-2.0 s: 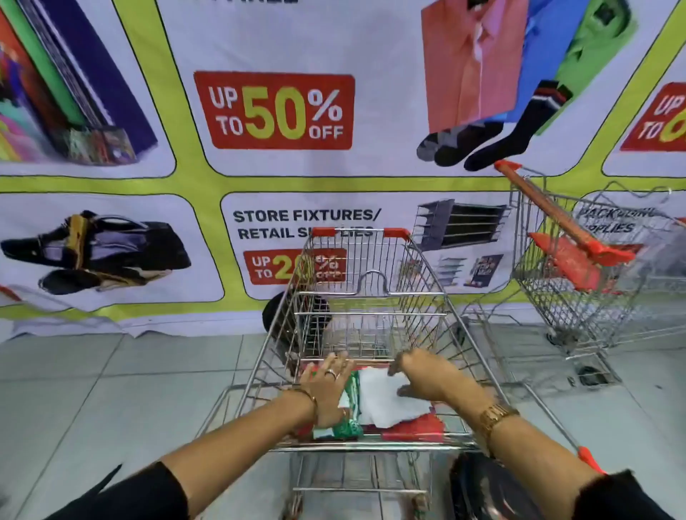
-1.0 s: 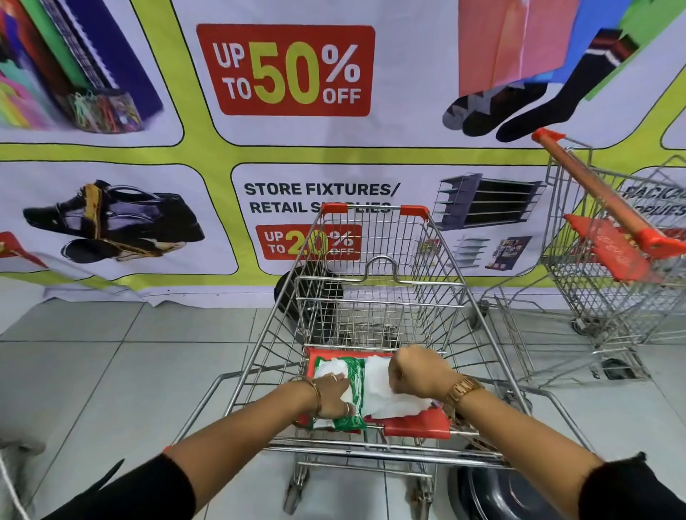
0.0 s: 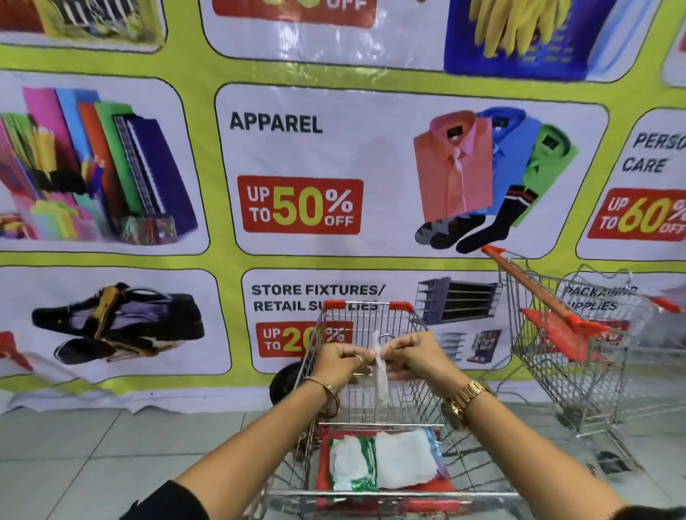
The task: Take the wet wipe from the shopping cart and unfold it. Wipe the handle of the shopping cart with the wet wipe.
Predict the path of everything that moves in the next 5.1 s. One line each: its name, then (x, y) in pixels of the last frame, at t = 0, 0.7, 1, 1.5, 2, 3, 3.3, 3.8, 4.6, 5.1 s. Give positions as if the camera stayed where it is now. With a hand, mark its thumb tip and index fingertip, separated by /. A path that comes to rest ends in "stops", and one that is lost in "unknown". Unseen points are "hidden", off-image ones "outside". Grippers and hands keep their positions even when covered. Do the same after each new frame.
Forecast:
white wet wipe: (381, 368) (370, 388) (380, 419) outside outside outside outside outside outside outside
left hand: (369, 357)/(371, 357) (337, 359)/(345, 367) (330, 386)/(338, 392) outside outside (250, 486)/(224, 444) (261, 496)/(243, 439) (272, 496)/(257, 442) (273, 497)/(252, 449) (273, 495)/(249, 455)
right hand: (384, 355)/(379, 358) (401, 369)/(399, 376) (426, 392)/(409, 391) outside outside outside outside outside outside outside

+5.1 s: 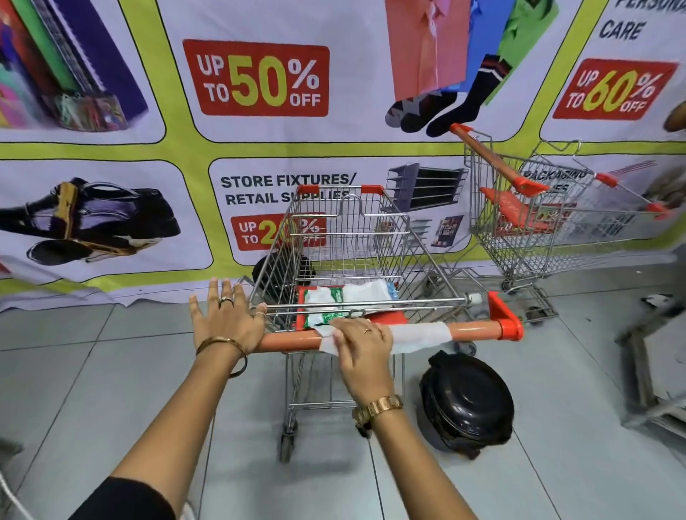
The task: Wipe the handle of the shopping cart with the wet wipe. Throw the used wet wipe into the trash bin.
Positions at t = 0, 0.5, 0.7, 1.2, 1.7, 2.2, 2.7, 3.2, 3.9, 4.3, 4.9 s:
white wet wipe: (394, 338) (444, 333) (501, 327) (501, 326) (386, 339) (391, 343) (475, 336) (415, 344) (373, 341) (299, 317) (339, 210)
left hand: (260, 300)/(236, 279) (261, 302)/(235, 282) (261, 302)/(235, 282) (262, 302)/(236, 282) (259, 303)/(233, 281) (263, 305)/(236, 284) (260, 305)/(232, 284) (256, 309)/(230, 286) (255, 302)/(230, 282) (249, 284)/(242, 270) (306, 229)/(292, 233)
right hand: (336, 331)/(329, 324) (383, 337)/(379, 329) (440, 326)/(436, 323) (452, 324)/(447, 322) (328, 345)/(325, 335) (324, 337)/(322, 334) (410, 326)/(409, 324) (348, 344)/(349, 337) (298, 346)/(298, 337) (303, 315)/(292, 306) (416, 170)/(372, 165)

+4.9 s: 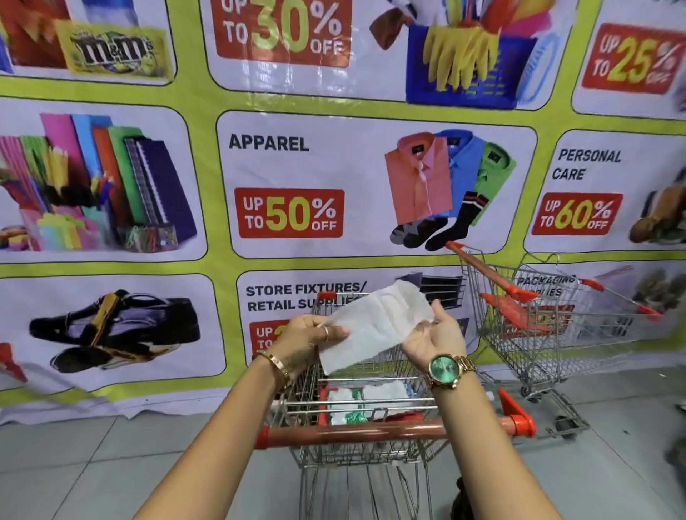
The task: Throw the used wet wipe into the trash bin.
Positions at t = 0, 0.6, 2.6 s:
white wet wipe: (374, 324) (518, 313) (548, 482)
left hand: (348, 338)/(340, 342) (466, 303)/(456, 307) (526, 473)/(530, 477)
right hand: (428, 293)/(397, 291) (580, 315)/(595, 310) (569, 496)/(571, 494)

